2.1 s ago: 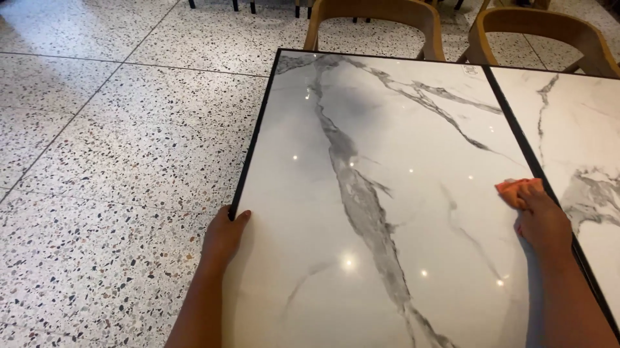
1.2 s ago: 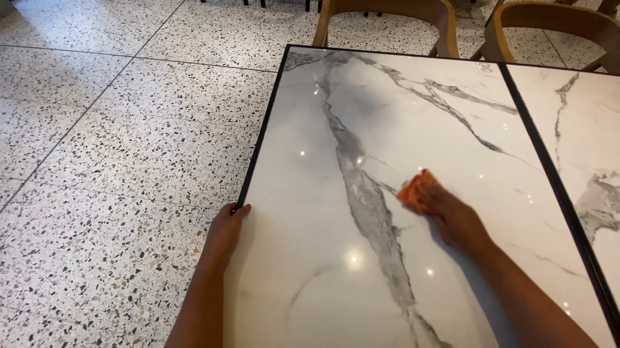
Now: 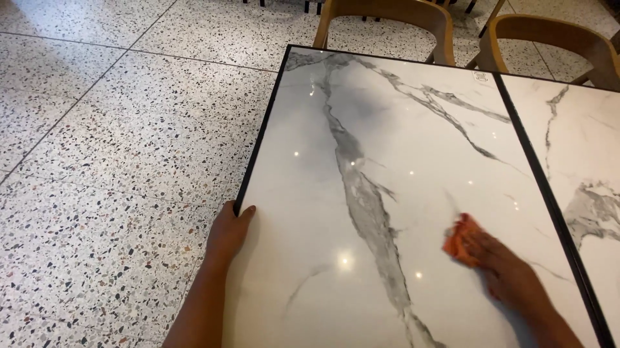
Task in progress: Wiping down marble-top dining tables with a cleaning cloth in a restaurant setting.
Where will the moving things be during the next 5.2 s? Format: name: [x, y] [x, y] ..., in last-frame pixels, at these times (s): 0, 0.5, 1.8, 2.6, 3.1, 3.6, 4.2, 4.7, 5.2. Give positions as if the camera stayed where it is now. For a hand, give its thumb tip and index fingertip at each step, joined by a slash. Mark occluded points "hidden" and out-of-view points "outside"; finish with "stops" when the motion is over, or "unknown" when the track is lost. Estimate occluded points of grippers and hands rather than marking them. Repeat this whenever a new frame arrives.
orange cleaning cloth: [465, 241] [472, 180] [481, 225] [426, 210] [500, 175] [453, 218] [507, 182] [476, 213] [417, 192]
right hand: [484, 265]/[466, 241] [479, 203]/[474, 185] [501, 251]/[485, 222] [447, 231]/[432, 207] [499, 189]/[499, 174] [476, 240]/[460, 212] [510, 196]/[506, 182] [487, 217]/[472, 206] [432, 215]/[420, 191]

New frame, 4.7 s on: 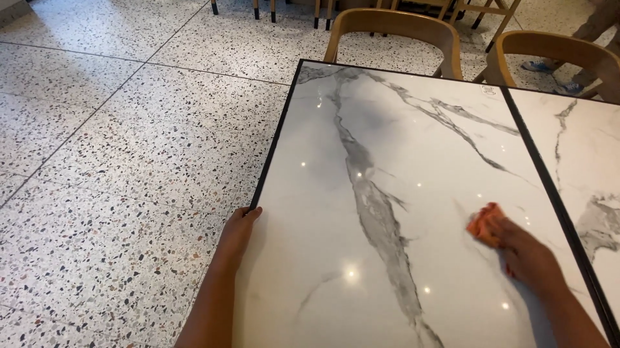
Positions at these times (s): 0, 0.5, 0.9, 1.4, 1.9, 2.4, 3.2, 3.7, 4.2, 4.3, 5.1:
orange cleaning cloth: [486, 224] [426, 202] [516, 215] [379, 226] [490, 184] [385, 227] [340, 246] [472, 194] [355, 238] [412, 211] [380, 213]
right hand: [498, 228]/[482, 217] [442, 225]/[430, 201] [522, 232]/[517, 218] [402, 241]/[382, 233] [488, 205]/[488, 189] [402, 246]/[388, 232] [350, 266]/[339, 250] [469, 209]/[465, 201] [370, 258]/[354, 240] [416, 245]/[405, 214] [376, 225]/[368, 219]

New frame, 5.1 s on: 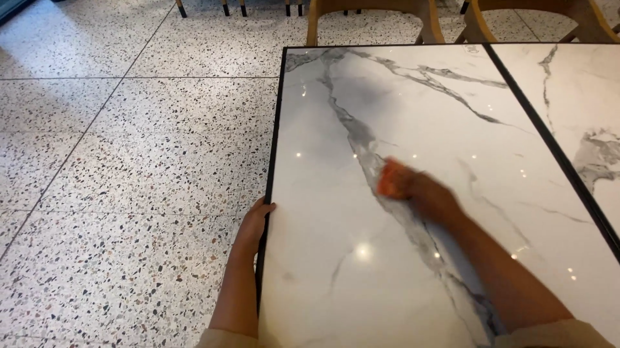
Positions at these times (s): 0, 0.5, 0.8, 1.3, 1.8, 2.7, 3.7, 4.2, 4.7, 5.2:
orange cleaning cloth: [393, 179] [268, 182] [386, 173] [262, 273] [375, 201] [354, 328] [581, 234] [409, 230] [464, 138] [420, 260]
left hand: [272, 204]/[265, 198] [245, 188]/[267, 195] [245, 190]/[270, 197] [241, 194]/[272, 199] [248, 194]/[271, 198] [276, 206]/[265, 203] [285, 212]/[273, 208] [281, 207]/[263, 206] stops
right hand: [392, 190]/[383, 187] [266, 182]/[265, 180] [355, 177]/[353, 176] [277, 282]/[265, 283] [373, 214]/[379, 217] [378, 344]/[360, 329] [584, 251]/[578, 229] [425, 243]/[409, 236] [437, 157]/[432, 154] [434, 277]/[415, 274]

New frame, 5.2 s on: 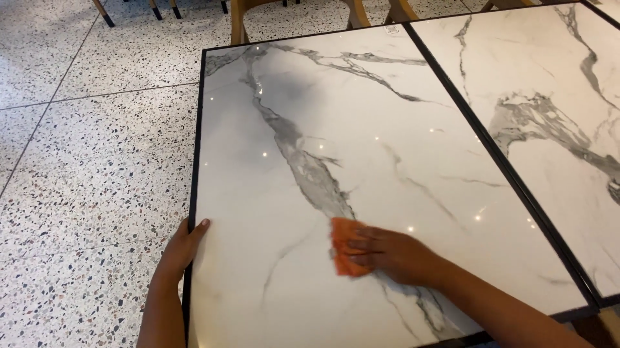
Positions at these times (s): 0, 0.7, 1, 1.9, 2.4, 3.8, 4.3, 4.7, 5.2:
orange cleaning cloth: [351, 246] [497, 225] [493, 226] [496, 239] [486, 235] [365, 299] outside outside outside
left hand: [209, 216]/[195, 218] [199, 242]/[190, 239] [191, 321]/[188, 317] unknown
right hand: [365, 262]/[348, 262] [476, 252]/[487, 219] [490, 249]/[484, 222] [503, 277]/[501, 248] [488, 263]/[497, 239] [359, 325]/[375, 299] outside outside outside

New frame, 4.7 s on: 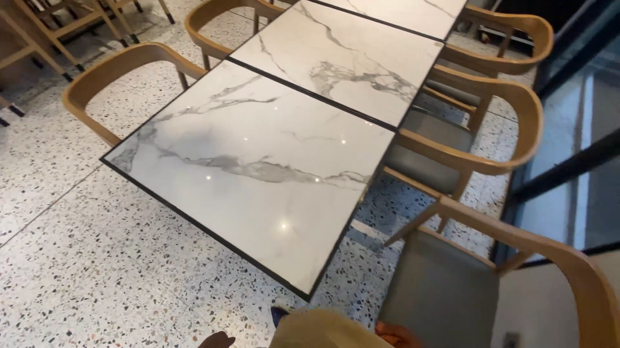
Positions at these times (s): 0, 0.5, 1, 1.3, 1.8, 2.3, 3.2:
orange cleaning cloth: [389, 333] outside outside outside outside outside outside
wooden armchair with grey seat: [475, 285] [475, 285] [467, 315] [459, 309] [451, 309] [429, 297] [395, 258]
right hand: [372, 319]/[365, 328] outside outside outside outside outside [475, 338]/[470, 334]

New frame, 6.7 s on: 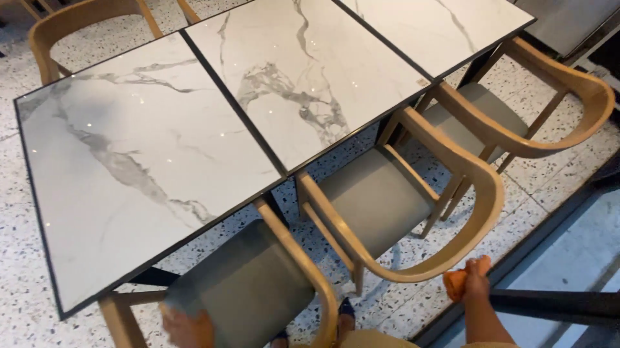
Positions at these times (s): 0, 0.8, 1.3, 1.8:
orange cleaning cloth: [456, 284] [443, 270] hidden hidden
wooden armchair with grey seat: [387, 205] [390, 192] [420, 224] [460, 244]
left hand: [200, 312]/[168, 306] [354, 204]/[324, 197] [389, 256]/[356, 241] [425, 283]/[392, 261]
right hand: [468, 259]/[469, 274] [440, 247]/[449, 251] unknown

